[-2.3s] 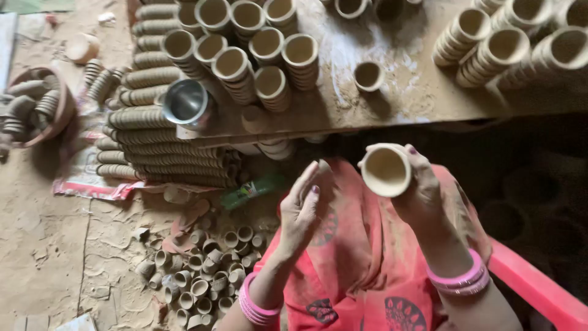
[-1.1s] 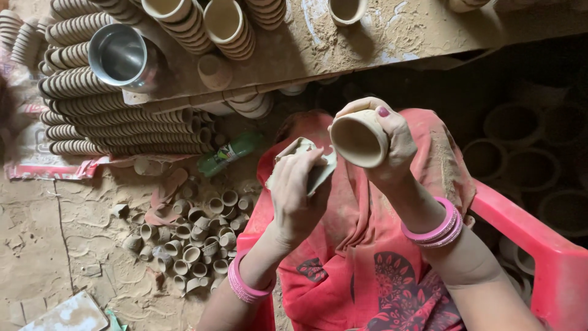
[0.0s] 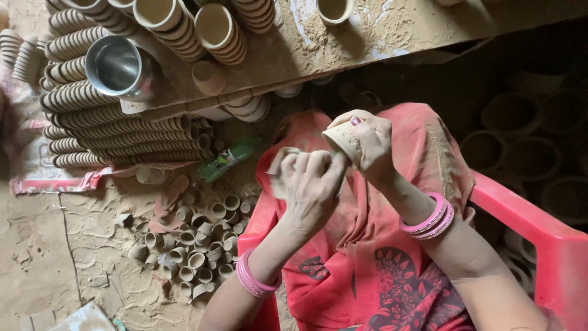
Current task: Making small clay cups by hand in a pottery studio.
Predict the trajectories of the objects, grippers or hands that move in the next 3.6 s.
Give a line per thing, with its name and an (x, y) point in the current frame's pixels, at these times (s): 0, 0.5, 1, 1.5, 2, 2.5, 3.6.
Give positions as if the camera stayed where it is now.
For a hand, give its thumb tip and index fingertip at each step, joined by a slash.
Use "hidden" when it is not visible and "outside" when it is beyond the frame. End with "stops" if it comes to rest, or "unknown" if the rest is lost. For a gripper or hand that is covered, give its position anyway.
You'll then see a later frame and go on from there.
small patterned clay cup: (345, 141) (341, 140) (344, 140) (360, 125) (353, 124) (338, 134) (316, 149)
dusty piece of sandpaper: (283, 171) (281, 172) (328, 178) (294, 178) (287, 174) (285, 175) (303, 183)
left hand: (335, 171)/(343, 154) (330, 167)/(339, 150) (337, 183)/(349, 164) (289, 153)/(288, 132) (279, 150)/(277, 132) (280, 149)/(277, 132) (278, 149)/(296, 131)
right hand: (356, 123)/(333, 131) (355, 117)/(331, 127) (347, 122)/(339, 120) (372, 100)/(343, 110) (365, 111)/(330, 119) (363, 118)/(345, 113) (343, 151)/(333, 149)

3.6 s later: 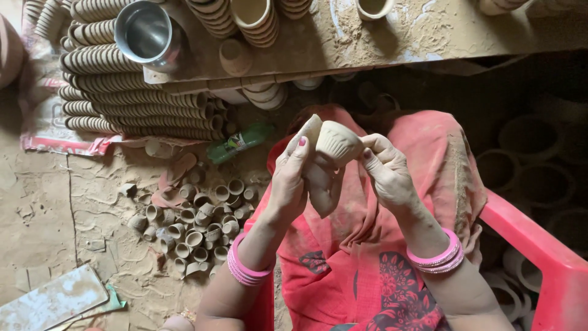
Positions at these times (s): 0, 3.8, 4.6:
small patterned clay cup: (338, 144) (313, 107) (307, 134)
dusty piece of sandpaper: (322, 177) (337, 117) (313, 126)
left hand: (302, 140)/(320, 124) (317, 91)/(328, 78) (287, 91)/(300, 75)
right hand: (365, 150)/(354, 147) (349, 187)/(347, 186) (317, 153)/(310, 148)

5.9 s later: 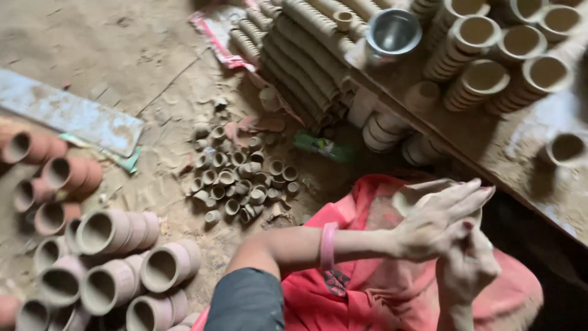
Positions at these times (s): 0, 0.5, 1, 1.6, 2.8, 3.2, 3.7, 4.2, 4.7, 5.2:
small patterned clay cup: (458, 220) (466, 220) (457, 215) (454, 211) (456, 220) (460, 221) (461, 224) (440, 224) (449, 229) (461, 236)
dusty piece of sandpaper: (418, 195) (410, 201) (410, 194) (419, 206) (420, 193) (415, 197) (411, 192) (432, 201) (424, 196) (417, 191)
left hand: (471, 218)/(485, 185) (411, 169)/(433, 174) (404, 164)/(429, 170) (419, 177)/(441, 179) (454, 246)/(474, 212) (453, 247)/(474, 220) (444, 227)/(460, 206) (428, 190)/(444, 190) (446, 228)/(470, 201) (422, 177)/(435, 176)
right hand: (452, 229)/(452, 227) (469, 249)/(477, 237) (482, 238)/(474, 215) (462, 238)/(464, 227) (439, 242)/(449, 229) (447, 244)/(458, 230) (446, 243)/(455, 229) (427, 246)/(436, 233) (419, 247)/(423, 235) (447, 257)/(453, 235)

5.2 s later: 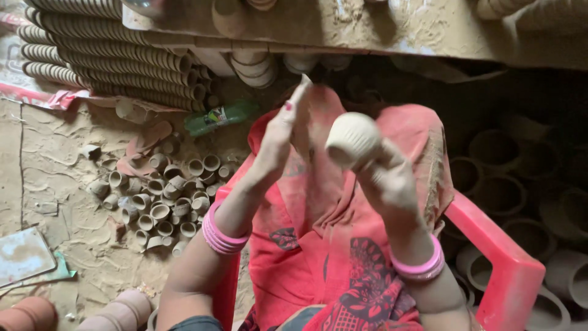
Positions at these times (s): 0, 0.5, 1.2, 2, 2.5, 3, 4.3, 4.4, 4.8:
small patterned clay cup: (353, 140) (376, 129) (324, 162) (378, 148) (373, 139) (367, 144) outside outside outside
dusty piece of sandpaper: (302, 120) (297, 125) (333, 125) (313, 139) (335, 159) (326, 153) (346, 140) (350, 142) (340, 138)
left hand: (293, 106)/(309, 91) (277, 108)/(302, 103) (305, 113)/(346, 111) (282, 106)/(321, 103) (314, 126)/(350, 119) (311, 135)/(337, 107) (331, 120)/(351, 109) (335, 122)/(357, 113) (320, 118)/(345, 104)
right hand: (354, 168)/(347, 144) (404, 137)/(384, 119) (326, 179)/(350, 137) (354, 162)/(410, 133) (341, 157)/(403, 120) (345, 170)/(390, 121) outside outside outside

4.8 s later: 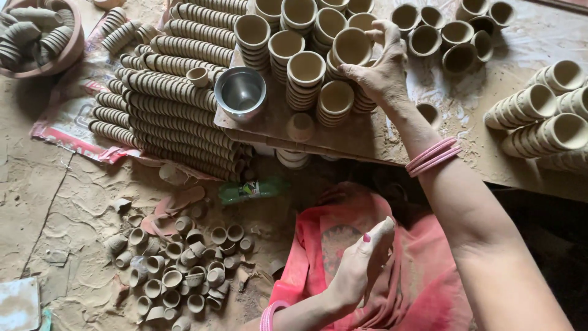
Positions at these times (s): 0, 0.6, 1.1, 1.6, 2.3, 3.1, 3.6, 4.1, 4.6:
dusty piece of sandpaper: (382, 255) (375, 245) (359, 226) (344, 228) (345, 227) (348, 229) (357, 232) (359, 228) (343, 222)
left hand: (368, 236)/(387, 222) (366, 232)/(380, 216) (351, 217)/(362, 198) (336, 205)/(352, 205) (337, 206)/(353, 194) (337, 205)/(353, 208) (347, 208)/(366, 209) (353, 206)/(370, 206) (332, 201)/(350, 198)
right hand: (341, 69)/(374, 25) (351, 73)/(390, 35) (391, 231)/(398, 224) (489, 234)/(534, 233) (385, 273)/(380, 259) (405, 244)/(410, 232) (452, 243)/(476, 228) (388, 292)/(379, 283) (544, 265)/(587, 264)

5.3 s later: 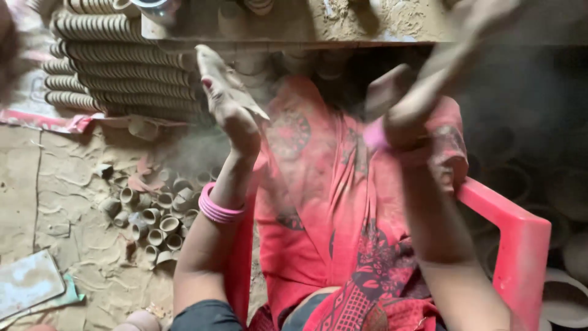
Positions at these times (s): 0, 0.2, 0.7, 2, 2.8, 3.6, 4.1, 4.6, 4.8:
small clay cup: hidden hidden hidden outside (361, 47) (83, 218) hidden hidden hidden
dusty piece of sandpaper: (237, 87) (233, 81) (293, 95) (327, 82) hidden (322, 129) (343, 111) (371, 86) (375, 93)
left hand: (227, 65)/(228, 34) (228, 64)/(227, 31) (259, 61)/(300, 59) (306, 61)/(328, 57) (340, 88)/(345, 83) (383, 121)/(375, 117) (383, 108)/(381, 91) (375, 110)/(372, 85) (373, 120)/(374, 90)
right hand: (316, 121)/(325, 77) (297, 126)/(295, 99) (356, 127)/(365, 109) (406, 2)/(375, 4) (397, 59)/(393, 68) (193, 108)/(154, 80) (352, 13)/(348, 6) outside outside

